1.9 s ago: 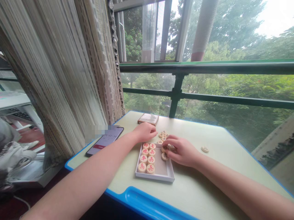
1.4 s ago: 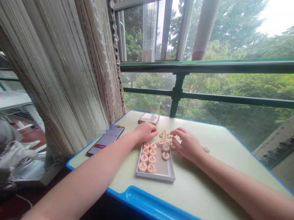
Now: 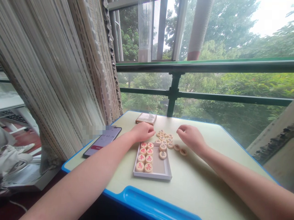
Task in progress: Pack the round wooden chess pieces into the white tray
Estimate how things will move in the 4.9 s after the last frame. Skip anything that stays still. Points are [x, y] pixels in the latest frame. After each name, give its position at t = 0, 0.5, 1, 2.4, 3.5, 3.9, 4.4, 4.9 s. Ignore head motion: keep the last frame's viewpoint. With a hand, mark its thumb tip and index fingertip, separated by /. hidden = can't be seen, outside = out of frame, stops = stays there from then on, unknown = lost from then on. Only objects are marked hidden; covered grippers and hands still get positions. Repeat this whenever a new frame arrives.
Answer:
round wooden chess piece: hidden [204, 146] [186, 151] [181, 148] [174, 147] [174, 144] [156, 163] [156, 160]
round wooden chess piece: [183, 152] [183, 152] [180, 155] [178, 153] [174, 153] stops
right hand: [180, 131]/[178, 134] [196, 138]/[202, 146] [192, 157]/[182, 151] [179, 148]/[185, 151] [179, 150]/[175, 145] [177, 147]/[173, 144] [165, 159]/[161, 157] [157, 151]/[155, 149]

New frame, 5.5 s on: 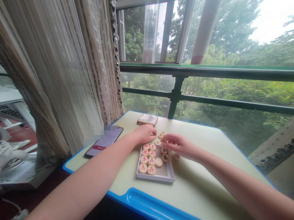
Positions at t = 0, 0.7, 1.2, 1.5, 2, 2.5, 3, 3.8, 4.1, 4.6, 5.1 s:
round wooden chess piece: [158, 162] [158, 162] [158, 162] [159, 162] [165, 151] [174, 144] [175, 142] [167, 158] [165, 168] [160, 172] [160, 170]
right hand: [163, 144]/[161, 144] [165, 144]/[162, 146] [168, 151]/[162, 148] [165, 161]/[160, 154] [166, 147]/[168, 154] [173, 135]/[177, 141] [172, 135]/[173, 141] [169, 156]/[164, 153] [164, 167]/[163, 169] [163, 173]/[160, 173] [161, 171]/[162, 170]

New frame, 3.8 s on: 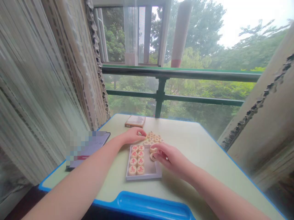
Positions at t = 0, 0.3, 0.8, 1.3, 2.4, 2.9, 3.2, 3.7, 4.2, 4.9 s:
round wooden chess piece: [153, 156] [152, 165] [148, 170] [148, 168] [146, 167] [153, 155] [153, 155] [153, 154] [153, 150] [162, 146]
left hand: [146, 138]/[145, 137] [144, 138]/[144, 135] [145, 137]/[145, 135] [145, 138]/[145, 136] [137, 137]/[144, 134] [139, 135]/[143, 134] [139, 135]/[143, 134] [139, 134]/[142, 134] [141, 133]/[145, 133] [142, 138]/[143, 136]
right hand: [155, 154]/[150, 152] [151, 165]/[151, 166] [150, 170]/[147, 171] [149, 169]/[150, 168] [149, 167]/[148, 165] [154, 155]/[154, 152] [154, 156]/[154, 153] [156, 151]/[155, 151] [157, 148]/[154, 148] [162, 144]/[160, 147]

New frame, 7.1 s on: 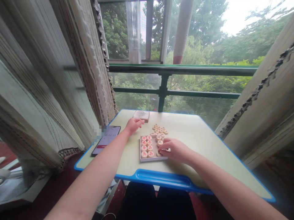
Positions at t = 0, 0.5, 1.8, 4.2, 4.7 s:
left hand: [144, 120]/[143, 124] [146, 126]/[140, 131] [146, 128]/[136, 137] unknown
right hand: [161, 151]/[158, 152] [161, 152]/[159, 152] [170, 141]/[174, 147] [163, 136]/[164, 134] [166, 136]/[166, 135]

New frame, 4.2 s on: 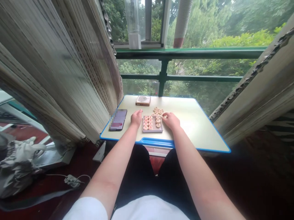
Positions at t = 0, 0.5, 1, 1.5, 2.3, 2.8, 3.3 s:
round wooden chess piece: [164, 118] [165, 115] [165, 116] [165, 119] [163, 124] stops
right hand: [162, 116]/[163, 115] [164, 116]/[164, 116] [164, 115]/[166, 115] [163, 117]/[166, 119] [160, 124]/[162, 124] stops

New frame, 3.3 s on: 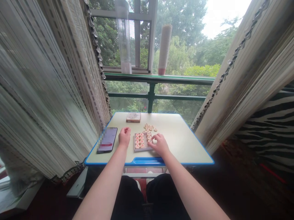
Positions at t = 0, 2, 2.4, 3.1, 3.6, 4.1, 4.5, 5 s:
left hand: [130, 128]/[129, 129] [131, 128]/[131, 132] [131, 129]/[131, 133] [144, 151]/[139, 131] [145, 146]/[137, 129] [138, 130]/[134, 125] [138, 130]/[134, 128] [136, 130]/[134, 129]
right hand: [150, 141]/[152, 141] [157, 126]/[157, 124] [161, 140]/[159, 139] [163, 144]/[162, 144] [165, 141]/[163, 142] [153, 141]/[151, 140] [153, 141]/[151, 140] [152, 141]/[150, 143]

